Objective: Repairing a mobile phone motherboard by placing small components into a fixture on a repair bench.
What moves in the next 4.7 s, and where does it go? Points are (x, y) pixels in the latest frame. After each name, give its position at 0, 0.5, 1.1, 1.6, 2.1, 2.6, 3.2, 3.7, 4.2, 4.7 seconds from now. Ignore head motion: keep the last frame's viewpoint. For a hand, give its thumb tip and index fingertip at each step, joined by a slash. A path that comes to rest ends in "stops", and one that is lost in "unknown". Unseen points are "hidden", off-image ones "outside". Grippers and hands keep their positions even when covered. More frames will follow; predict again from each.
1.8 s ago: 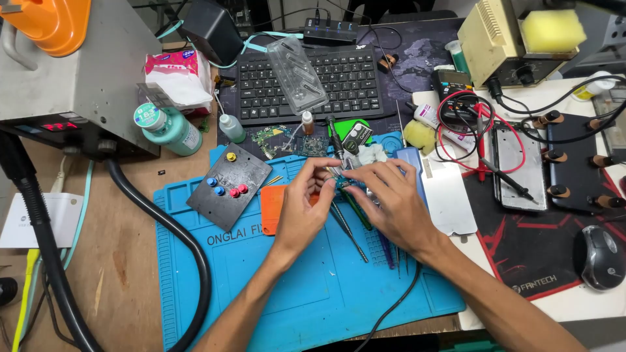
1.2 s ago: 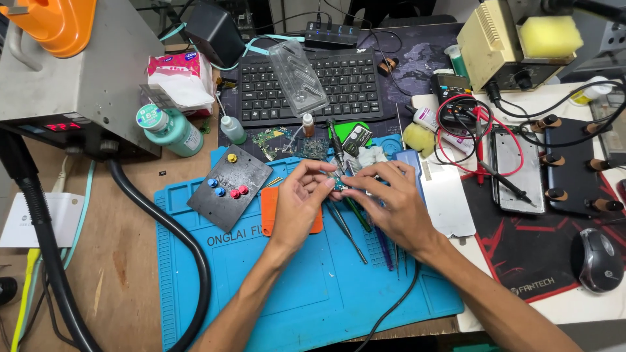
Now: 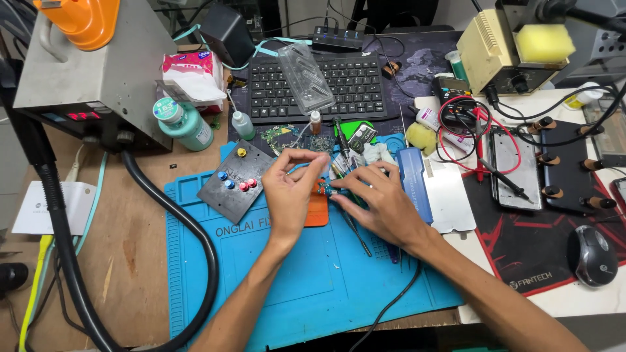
small blue circuit board: (326, 188) (304, 210) (303, 217) (303, 217) (305, 215) (278, 185) (250, 153) stops
orange silicone pad: (311, 207) (311, 207) (311, 207) (311, 207) (311, 207) (311, 207) (311, 207) (295, 209) (298, 206) (356, 153)
black fixture plate with coloured knobs: (238, 181) (238, 181) (249, 176) (246, 177) (248, 179) (248, 185) (245, 190) (244, 191) (242, 189) (277, 199)
left hand: (325, 157)/(321, 158) (284, 136)/(295, 159) (253, 210)/(222, 164) (247, 210)/(222, 161) (248, 212)/(224, 164) (253, 216)/(228, 165) (252, 223)/(226, 169) (251, 223)/(227, 169) (252, 221)/(227, 171) (278, 235)/(269, 182)
right hand: (337, 193)/(334, 184) (311, 217)/(313, 207) (263, 183)/(258, 159) (265, 167)/(257, 159) (314, 221)/(313, 213) (277, 169)/(283, 166) (276, 196)/(277, 176) (292, 239)/(285, 191) (296, 234)/(288, 190) (345, 176)/(359, 131)

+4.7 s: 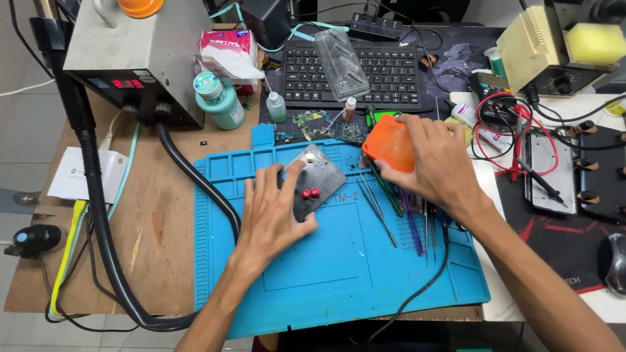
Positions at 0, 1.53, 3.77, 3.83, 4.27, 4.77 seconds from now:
black fixture plate with coloured knobs: (307, 183) (326, 184) stops
right hand: (379, 165)/(399, 120) (223, 143)/(216, 136) (217, 149)/(212, 147) (217, 156)/(213, 154) (248, 216)/(254, 215) (296, 223)/(299, 224)

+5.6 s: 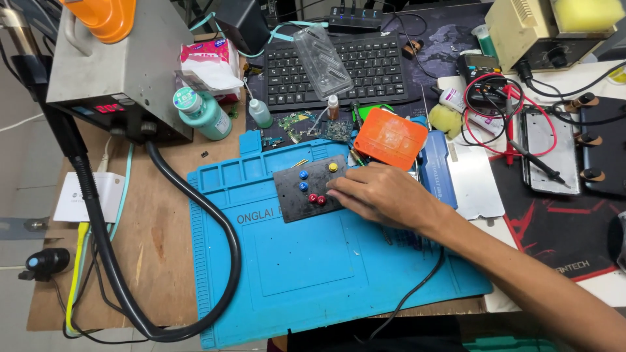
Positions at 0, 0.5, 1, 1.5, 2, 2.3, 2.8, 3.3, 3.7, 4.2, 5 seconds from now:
teal bottle with round labelled top: (202, 114) (202, 114) (202, 114) (202, 114) (202, 114) (202, 114) (202, 114) (202, 114) (196, 116) (194, 123) (195, 126)
left hand: outside (113, 324)/(119, 334) (292, 169)/(266, 154) (263, 147)/(261, 143) (227, 138)/(223, 135) (243, 143)/(254, 167) (250, 148)/(256, 166) (211, 135)/(175, 127) (213, 124)/(168, 110) (212, 124)/(171, 124) (198, 144)/(156, 134)
right hand: (335, 194)/(337, 194) (341, 193)/(342, 192) (342, 198)/(342, 195) (339, 201)/(339, 200) (337, 201)/(334, 198) (335, 199)/(331, 197) (323, 199)/(319, 195) (250, 154)/(243, 147) (240, 147)/(228, 123) (239, 143)/(221, 113) (231, 140)/(232, 143)

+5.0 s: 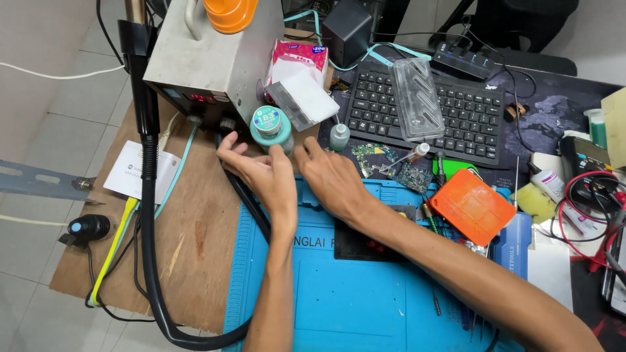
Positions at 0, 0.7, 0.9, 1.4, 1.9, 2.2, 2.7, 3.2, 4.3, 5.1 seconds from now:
narrow green circuit board: hidden (402, 210) (428, 221) (443, 230) (450, 228) (455, 235) (456, 232) (459, 230) (446, 240) (447, 243)
left hand: (276, 156)/(238, 134) (405, 190)/(413, 177) (424, 225)/(437, 198) (437, 238)/(448, 210) (445, 240)/(456, 216) (448, 239)/(454, 223) (450, 238)/(454, 231) (449, 238)/(457, 231) (443, 229)/(442, 213) (446, 226)/(453, 216)
right hand: (308, 158)/(307, 161) (411, 209)/(406, 199) (438, 221)/(434, 203) (453, 234)/(451, 214) (459, 237)/(458, 221) (461, 240)/(463, 232) (469, 237)/(461, 226) (468, 240)/(460, 235) (459, 238)/(449, 243) (458, 249)/(446, 255)

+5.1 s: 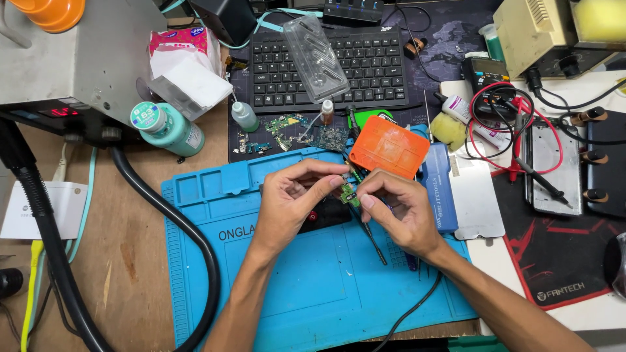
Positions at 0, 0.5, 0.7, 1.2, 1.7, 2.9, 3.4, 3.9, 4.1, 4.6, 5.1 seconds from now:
narrow green circuit board: (349, 193) (352, 195) (352, 195) (351, 195) (353, 195) (351, 179) (348, 189) (349, 188) (344, 185) (343, 179) (277, 157)
left hand: (341, 176)/(346, 164) (341, 181)/(345, 169) (341, 182)/(345, 170) (331, 174)/(344, 175) (338, 183)/(344, 173) (339, 179)/(340, 168) (340, 180)/(341, 181) (341, 180)/(339, 182) (326, 180)/(339, 176) (330, 173)/(340, 166) (199, 148)/(200, 136)
right hand: (363, 196)/(355, 205) (363, 201)/(357, 213) (365, 202)/(361, 214) (367, 199)/(361, 210) (366, 199)/(362, 210) (365, 185)/(362, 182) (357, 188)/(357, 183) (351, 197)/(357, 180) (353, 192)/(356, 176) (349, 186)/(348, 168) (283, 163)/(278, 151)

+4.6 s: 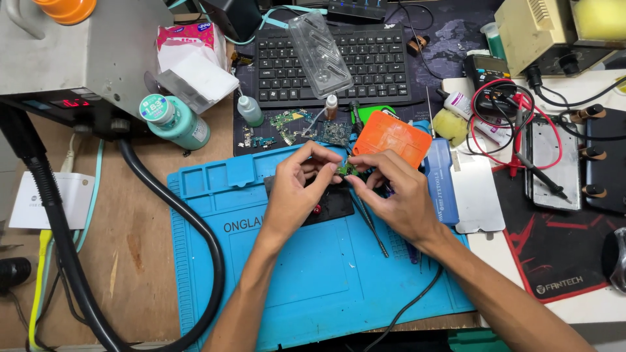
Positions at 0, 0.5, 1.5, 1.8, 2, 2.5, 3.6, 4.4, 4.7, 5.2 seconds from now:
narrow green circuit board: (345, 169) (282, 148) (257, 135) (250, 134) (241, 136) hidden hidden hidden hidden hidden
left hand: (333, 164)/(343, 157) (205, 139)/(206, 127) (234, 144)/(234, 132) (240, 144)/(234, 130) (229, 143)/(230, 129) (249, 142)/(253, 139) (274, 146)/(283, 139) (287, 136)/(290, 137) (285, 131)/(294, 132) (284, 130)/(292, 128)
right hand: (352, 176)/(350, 158) (287, 154)/(282, 142) (268, 137)/(268, 134) (264, 133)/(263, 131) (262, 131)/(256, 131) (299, 131)/(300, 133) (337, 142)/(330, 133) (324, 144)/(322, 135) (326, 143)/(323, 136) (334, 151)/(332, 145)

